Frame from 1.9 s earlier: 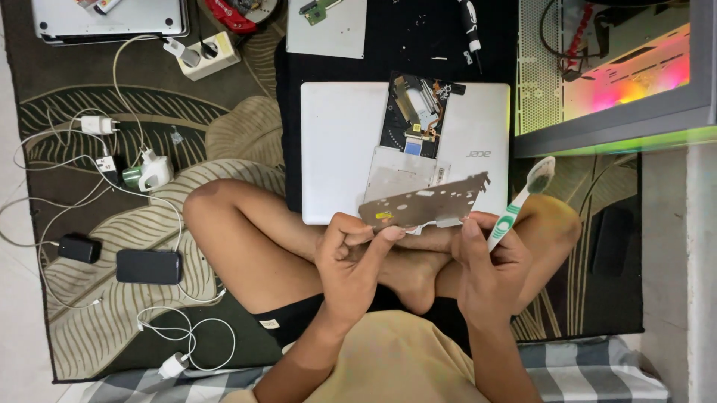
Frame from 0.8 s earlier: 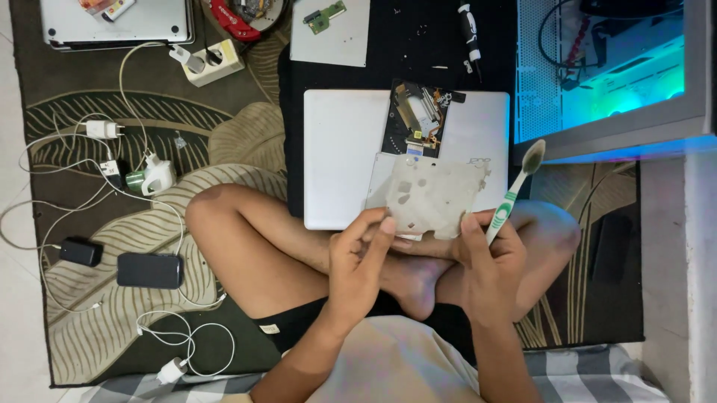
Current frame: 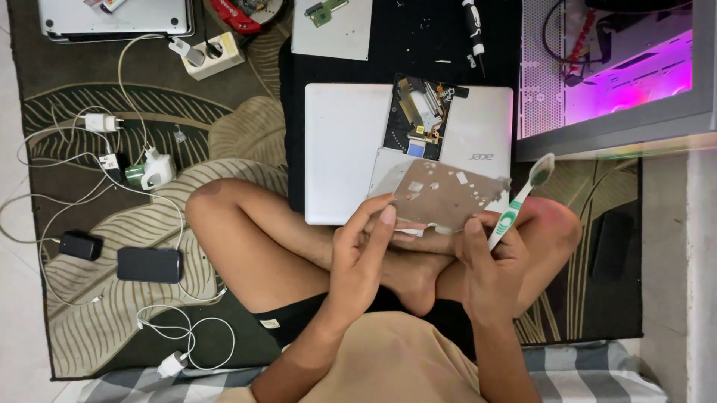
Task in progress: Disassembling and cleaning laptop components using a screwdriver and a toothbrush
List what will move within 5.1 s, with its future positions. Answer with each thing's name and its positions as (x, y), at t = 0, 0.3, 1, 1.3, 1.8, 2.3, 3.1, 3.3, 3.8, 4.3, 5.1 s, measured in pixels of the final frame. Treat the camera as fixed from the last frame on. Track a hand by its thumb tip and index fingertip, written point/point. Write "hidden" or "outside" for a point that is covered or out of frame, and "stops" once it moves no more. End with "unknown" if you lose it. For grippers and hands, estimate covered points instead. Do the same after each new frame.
perforated metal cover plate: (439, 195) (447, 202) (404, 231) (413, 263) (408, 260) (409, 250) (407, 246) (407, 244) (408, 243) (413, 240) (422, 216)
green and white toothbrush: (514, 207) (518, 224) (533, 249) (502, 241) (473, 217) (450, 209) (440, 205) (440, 207) (437, 216) (491, 178) (519, 203)
left hand: (387, 216)/(402, 199) (389, 213)/(398, 193) (407, 213)/(412, 197) (426, 229)/(429, 219) (405, 227)/(423, 204) (405, 222)/(419, 193) (412, 215)/(418, 188) (411, 219)/(419, 189) (418, 199)/(419, 188) (425, 200)/(426, 190) (424, 227)/(436, 201)
right hand: (473, 222)/(471, 217) (474, 229)/(475, 227) (489, 237)/(495, 221) (481, 243)/(469, 215) (466, 232)/(465, 207) (473, 223)/(464, 196) (473, 218)/(462, 193) (469, 217)/(462, 193) (470, 212)/(460, 188) (480, 194)/(479, 172) (475, 217)/(476, 203)

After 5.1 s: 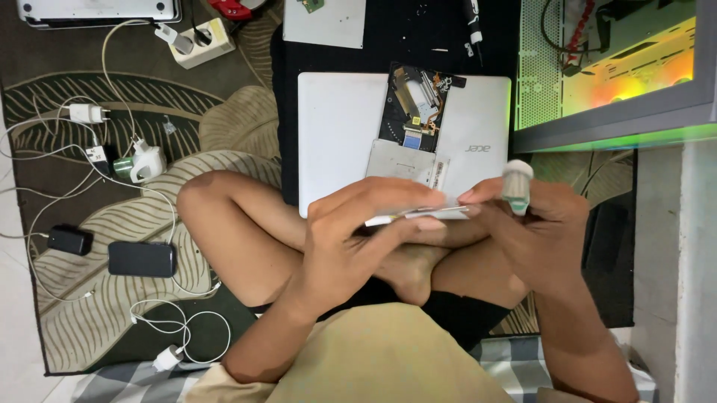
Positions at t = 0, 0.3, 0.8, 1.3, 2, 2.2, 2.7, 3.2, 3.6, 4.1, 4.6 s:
perforated metal cover plate: (417, 214) (411, 206) (415, 170) (419, 168) (415, 165) (416, 165) (421, 167) (422, 167) (420, 166) (419, 166) (408, 199)
green and white toothbrush: (516, 199) (513, 177) (510, 177) (518, 174) (526, 177) (520, 175) (525, 174) (531, 174) (535, 179) (532, 182) (486, 200)
left hand: (419, 226)/(432, 200) (419, 214)/(433, 199) (429, 222)/(450, 203) (437, 215)/(454, 199) (437, 218)/(454, 195) (439, 217)/(457, 198) (444, 219)/(460, 200) (441, 216)/(460, 202) (438, 215)/(452, 205) (435, 208)/(453, 195) (399, 179)/(405, 160)
right hand: (472, 213)/(472, 199) (467, 205)/(471, 191) (463, 231)/(462, 217) (466, 224)/(462, 208) (465, 221)/(464, 207) (466, 221)/(463, 209) (472, 222)/(465, 211) (476, 222)/(472, 209) (472, 220)/(472, 209) (475, 224)/(478, 205) (486, 220)/(461, 204)

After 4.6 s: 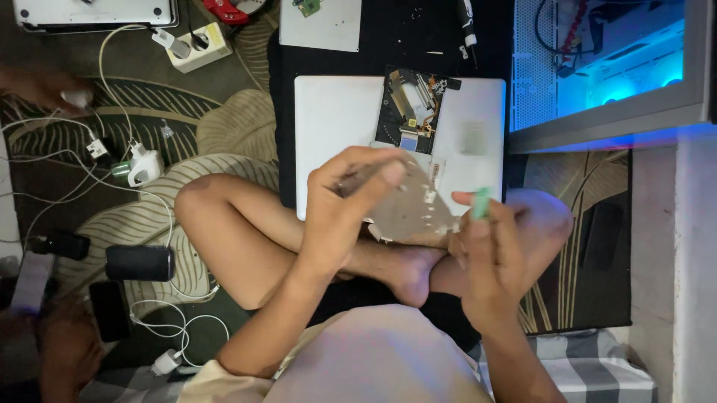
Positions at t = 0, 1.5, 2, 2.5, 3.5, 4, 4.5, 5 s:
perforated metal cover plate: (403, 199) (377, 187) (408, 193) (377, 196) (360, 174) (377, 185) (381, 188) (375, 195)
green and white toothbrush: (481, 199) (410, 220) (465, 197) (409, 216) (422, 198) (437, 203) (443, 195) (448, 192)
left hand: (393, 179)/(400, 160) (307, 150)/(366, 123) (364, 162)/(393, 156) (345, 186)/(373, 142) (306, 158)/(367, 120) (338, 168)/(389, 143) (364, 210)/(385, 154) (344, 191)/(390, 150)
right hand: (480, 219)/(456, 203) (444, 253)/(428, 222) (440, 223)/(445, 210) (397, 252)/(410, 218) (429, 250)/(422, 215) (439, 247)/(437, 219) (447, 235)/(447, 204) (454, 230)/(454, 196)

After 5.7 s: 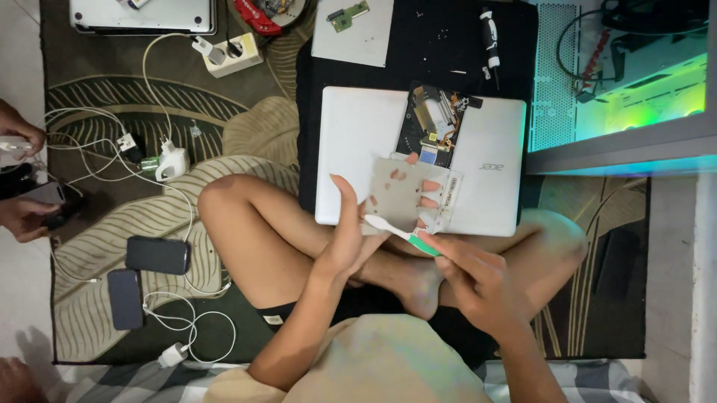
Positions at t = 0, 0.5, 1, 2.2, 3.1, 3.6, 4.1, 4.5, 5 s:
perforated metal cover plate: (395, 195) (374, 170) (385, 175) (365, 163) (371, 168) (377, 166) (376, 165) (383, 172) (382, 169)
green and white toothbrush: (413, 240) (445, 223) (418, 237) (403, 87) (348, 82) stops
left hand: (338, 177)/(413, 163) (349, 162)/(388, 144) (354, 163)/(397, 143) (362, 170)/(367, 178) (381, 183)/(376, 173) (382, 178)/(375, 183) (378, 181)/(378, 190) (380, 189)/(369, 181) (369, 184)/(369, 180)
right hand: (443, 261)/(429, 232) (458, 252)/(454, 223) (440, 259)/(429, 235) (430, 96)/(426, 93) (442, 176)/(445, 178) unknown

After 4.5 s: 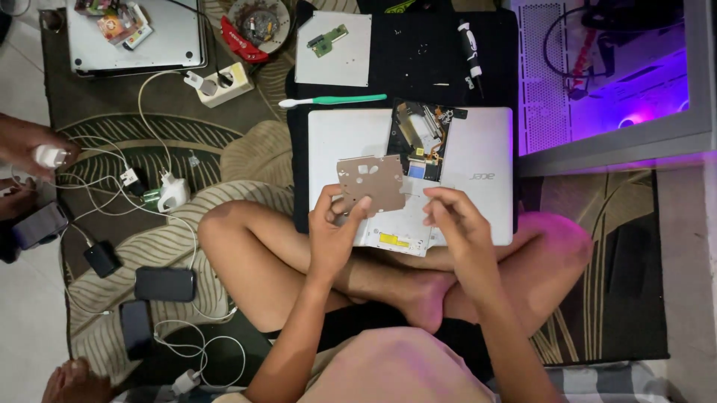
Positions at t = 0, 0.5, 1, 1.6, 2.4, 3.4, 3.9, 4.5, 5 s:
perforated metal cover plate: (371, 185) (371, 182) (387, 194) (419, 196) (408, 243) (407, 227) (397, 208) (456, 157) (434, 138)
left hand: (369, 202)/(358, 195) (358, 197)/(358, 194) (379, 207)/(371, 205) (393, 218)/(380, 211) (395, 240)/(382, 233) (396, 240)/(399, 233) (401, 228)/(401, 224) (386, 136)/(387, 118) (408, 133)/(401, 103)
right hand: (435, 208)/(424, 192) (408, 214)/(398, 206) (407, 209)/(407, 211) (410, 231)/(403, 240) (444, 279)/(454, 268) (455, 235)/(461, 222) (434, 240)/(432, 233) (484, 143)/(491, 129) (464, 122)/(465, 119)

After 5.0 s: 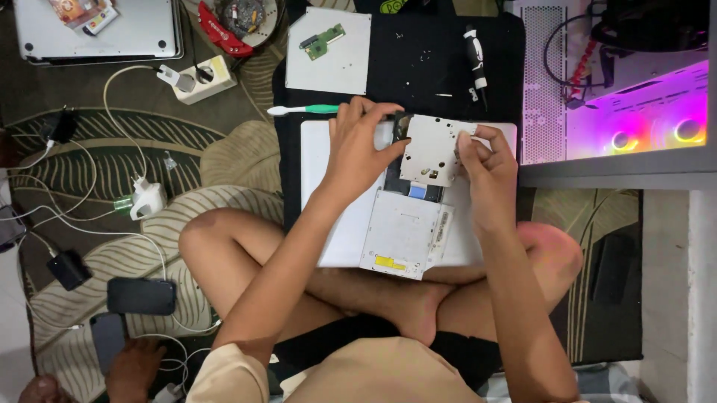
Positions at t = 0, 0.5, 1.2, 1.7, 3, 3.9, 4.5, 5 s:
perforated metal cover plate: (434, 151) (426, 155) (425, 156) (425, 156) (421, 157) (416, 155) stops
opened laptop optical drive: (416, 197) (411, 195) (401, 195) stops
left hand: (407, 144)/(401, 112) (384, 141)/(393, 122) (387, 140)/(398, 119) (387, 140)/(398, 118) (387, 140)/(396, 119) (387, 140)/(392, 124) stops
right hand: (466, 137)/(466, 133) (461, 138)/(463, 133) (456, 139)/(459, 134) (455, 140)/(458, 136) (451, 137)/(457, 135) (443, 133)/(456, 135) stops

